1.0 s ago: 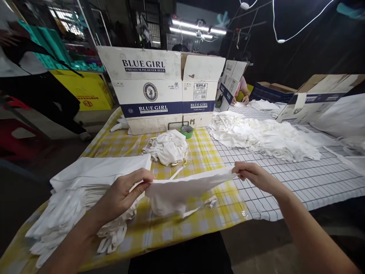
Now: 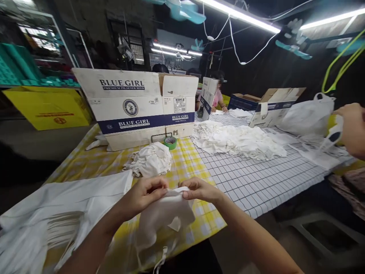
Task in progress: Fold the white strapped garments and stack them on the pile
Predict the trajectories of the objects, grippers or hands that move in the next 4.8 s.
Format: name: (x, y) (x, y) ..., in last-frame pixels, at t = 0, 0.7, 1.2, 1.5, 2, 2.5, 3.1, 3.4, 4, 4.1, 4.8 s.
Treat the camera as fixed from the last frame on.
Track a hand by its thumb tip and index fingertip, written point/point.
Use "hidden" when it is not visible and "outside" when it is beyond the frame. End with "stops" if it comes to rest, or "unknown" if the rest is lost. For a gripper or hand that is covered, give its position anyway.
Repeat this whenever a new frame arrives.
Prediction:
white strapped garment: (167, 215) (179, 200) (181, 199) (173, 204) (170, 209) (157, 221) (155, 213) (167, 210) (178, 208) (176, 206) (174, 206)
left hand: (167, 190)/(167, 195) (150, 198)/(141, 206) (138, 202)/(131, 209) (148, 186)/(146, 189) (187, 183)/(185, 180) (145, 189)/(136, 200) (69, 213)/(54, 226) unknown
right hand: (183, 197)/(184, 200) (214, 169)/(216, 174) (228, 164)/(232, 173) (209, 171)/(212, 179) (177, 175)/(177, 186) (174, 214)/(178, 216) (221, 195)/(220, 197) unknown

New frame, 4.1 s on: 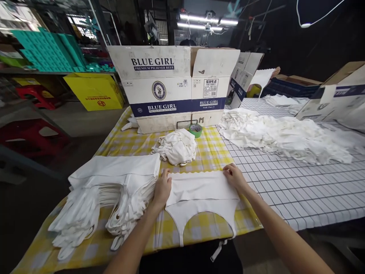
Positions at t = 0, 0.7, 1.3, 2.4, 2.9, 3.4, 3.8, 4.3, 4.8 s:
white strapped garment: (201, 195) (199, 194) (200, 193) (199, 190) (198, 190) (196, 191) (196, 189) stops
left hand: (170, 178)/(171, 171) (182, 209)/(188, 193) (169, 181)/(171, 172) (192, 196)/(190, 180) (220, 194)/(225, 182) (230, 202)/(234, 188) (230, 200)/(234, 187) (228, 198)/(234, 187) (231, 200)/(236, 187)
right hand: (226, 171)/(224, 171) (224, 195)/(218, 183) (229, 174)/(228, 176) (227, 182)/(227, 171) (247, 232)/(247, 243) (243, 243)/(240, 237) (270, 263)/outside outside (323, 271)/(301, 261)

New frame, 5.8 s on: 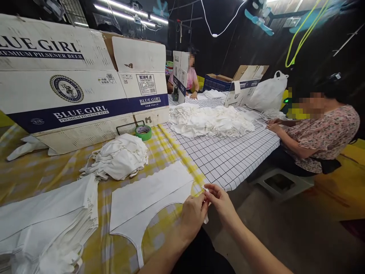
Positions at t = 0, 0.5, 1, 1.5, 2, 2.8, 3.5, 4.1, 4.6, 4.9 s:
left hand: (207, 201)/(209, 204) (174, 191)/(176, 189) (171, 189)/(175, 189) (172, 189)/(174, 189) (172, 189)/(174, 189) (171, 189)/(175, 190) (173, 189)/(173, 192) (175, 190)/(175, 191) (181, 184)/(182, 174) (181, 182)/(183, 171)
right hand: (207, 191)/(205, 187) (194, 183)/(193, 187) (185, 183)/(184, 187) (178, 186)/(177, 190) (177, 186)/(176, 190) (176, 185)/(174, 191) (174, 184)/(174, 186) (175, 185)/(176, 188) (198, 207)/(196, 204) (206, 225)/(202, 215)

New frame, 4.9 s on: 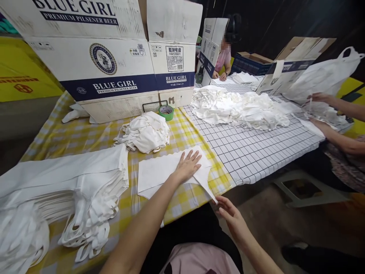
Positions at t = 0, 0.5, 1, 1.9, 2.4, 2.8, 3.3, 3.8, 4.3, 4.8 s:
left hand: (199, 164)/(202, 155) (159, 181)/(165, 169) (161, 183)/(166, 171) (171, 195)/(177, 182) unknown
right hand: (221, 207)/(217, 198) (172, 234)/(169, 225) (187, 261)/outside (207, 241)/(210, 249) (191, 220)/(188, 213) (177, 210)/(179, 204) (175, 193)/(173, 197) (173, 181)/(169, 181) (166, 178)/(164, 178) (164, 178)/(159, 180)

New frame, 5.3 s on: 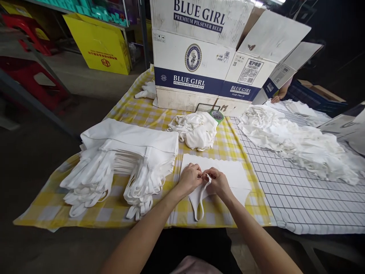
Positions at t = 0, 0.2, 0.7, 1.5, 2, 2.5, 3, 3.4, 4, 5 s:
white strapped garment: (214, 181) (214, 181) (215, 181) (218, 180) (219, 180) (215, 177) (216, 176) stops
left hand: (206, 178)/(202, 181) (205, 178)/(203, 181) (202, 181)/(204, 181) (197, 181)/(207, 181) (199, 181)/(208, 175) (210, 178)/(214, 165) (206, 171)/(207, 158) (198, 170)/(199, 156) (204, 176)/(207, 164) (206, 177)/(209, 166)
right hand: (209, 178)/(203, 177) (210, 178)/(205, 179) (212, 180)/(206, 179) (211, 224)/(204, 229) (213, 250)/(210, 227) (229, 170)/(228, 160) (236, 170)/(236, 159) (242, 172)/(242, 162) (233, 202)/(226, 205) (222, 240)/(215, 234)

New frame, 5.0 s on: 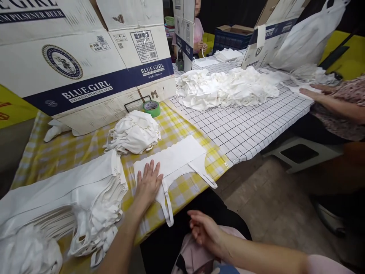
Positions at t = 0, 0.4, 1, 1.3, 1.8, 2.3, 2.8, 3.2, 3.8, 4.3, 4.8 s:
white strapped garment: (171, 164) (169, 168) (167, 167) (167, 165) (166, 164) (165, 165) (166, 166) (169, 166) hidden (24, 218) (69, 196)
left hand: (162, 175)/(160, 163) (189, 163)/(191, 152) unknown
right hand: (194, 214)/(191, 212) (215, 189)/(215, 187) (210, 190)/(208, 190) (214, 191)/(211, 189) (188, 153)/(184, 143) (190, 139)/(192, 138) (190, 139)/(189, 138) (187, 137)/(192, 141) (90, 205)/(103, 209) (84, 171)/(93, 174) (103, 160)/(107, 163)

